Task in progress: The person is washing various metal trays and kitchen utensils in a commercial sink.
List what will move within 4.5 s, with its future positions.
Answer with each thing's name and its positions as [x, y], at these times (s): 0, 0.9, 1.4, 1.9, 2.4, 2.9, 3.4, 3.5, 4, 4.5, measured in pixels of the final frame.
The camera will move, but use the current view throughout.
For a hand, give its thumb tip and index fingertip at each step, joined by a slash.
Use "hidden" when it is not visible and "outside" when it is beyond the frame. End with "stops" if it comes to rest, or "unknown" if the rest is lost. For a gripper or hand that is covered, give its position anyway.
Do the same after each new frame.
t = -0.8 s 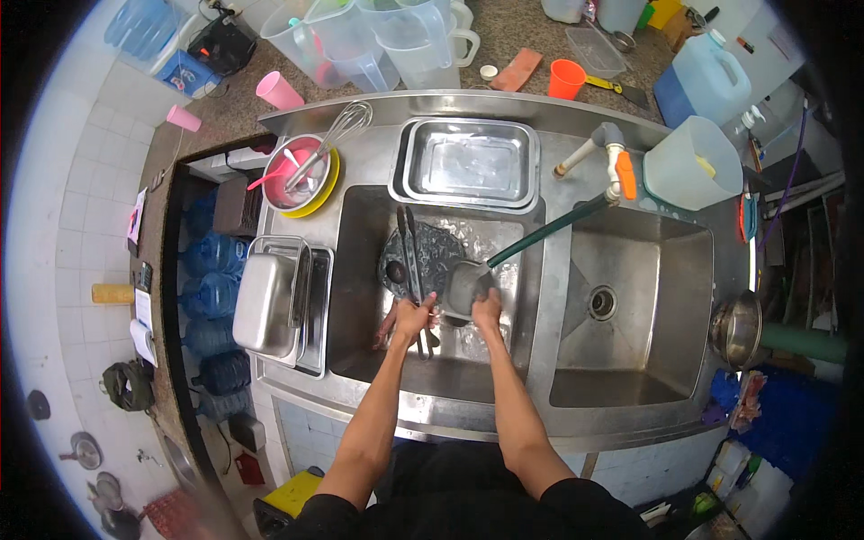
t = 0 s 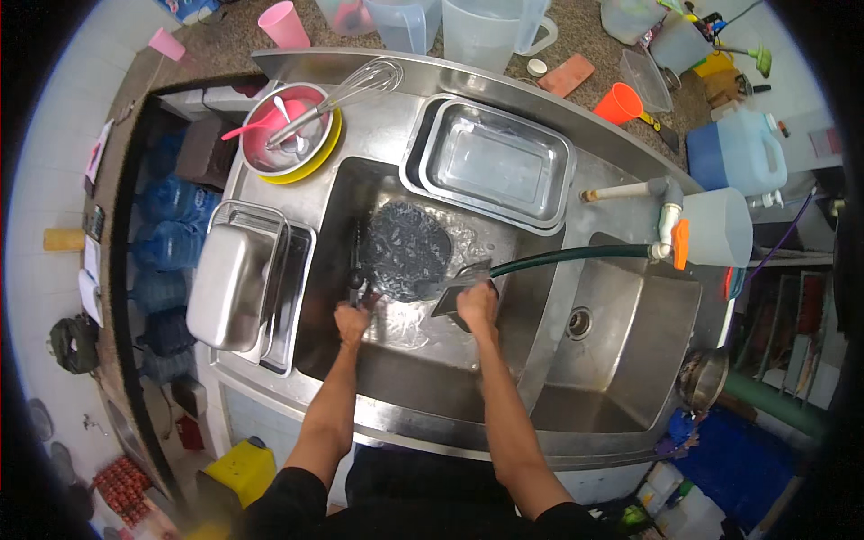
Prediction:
small deep steel pan: [462, 296] [478, 250] [454, 292] [464, 300] [510, 263] [509, 394] [597, 538] [609, 539] outside outside
steel tongs and black ladle bunch: [359, 281] [373, 290] [355, 356] [348, 372] [346, 327] [387, 386] outside outside outside outside
left hand: [362, 305]/[353, 309] [389, 303]/[385, 326] [376, 379]/[365, 393] [367, 401]/[363, 402] [355, 351]/[350, 373] [415, 400]/[412, 393] outside outside outside outside
right hand: [468, 291]/[477, 285] [476, 271]/[489, 268] [470, 291]/[466, 294] [409, 296]/[418, 294] [449, 308]/[459, 263] [532, 410]/[519, 398] outside/[595, 537] outside outside outside

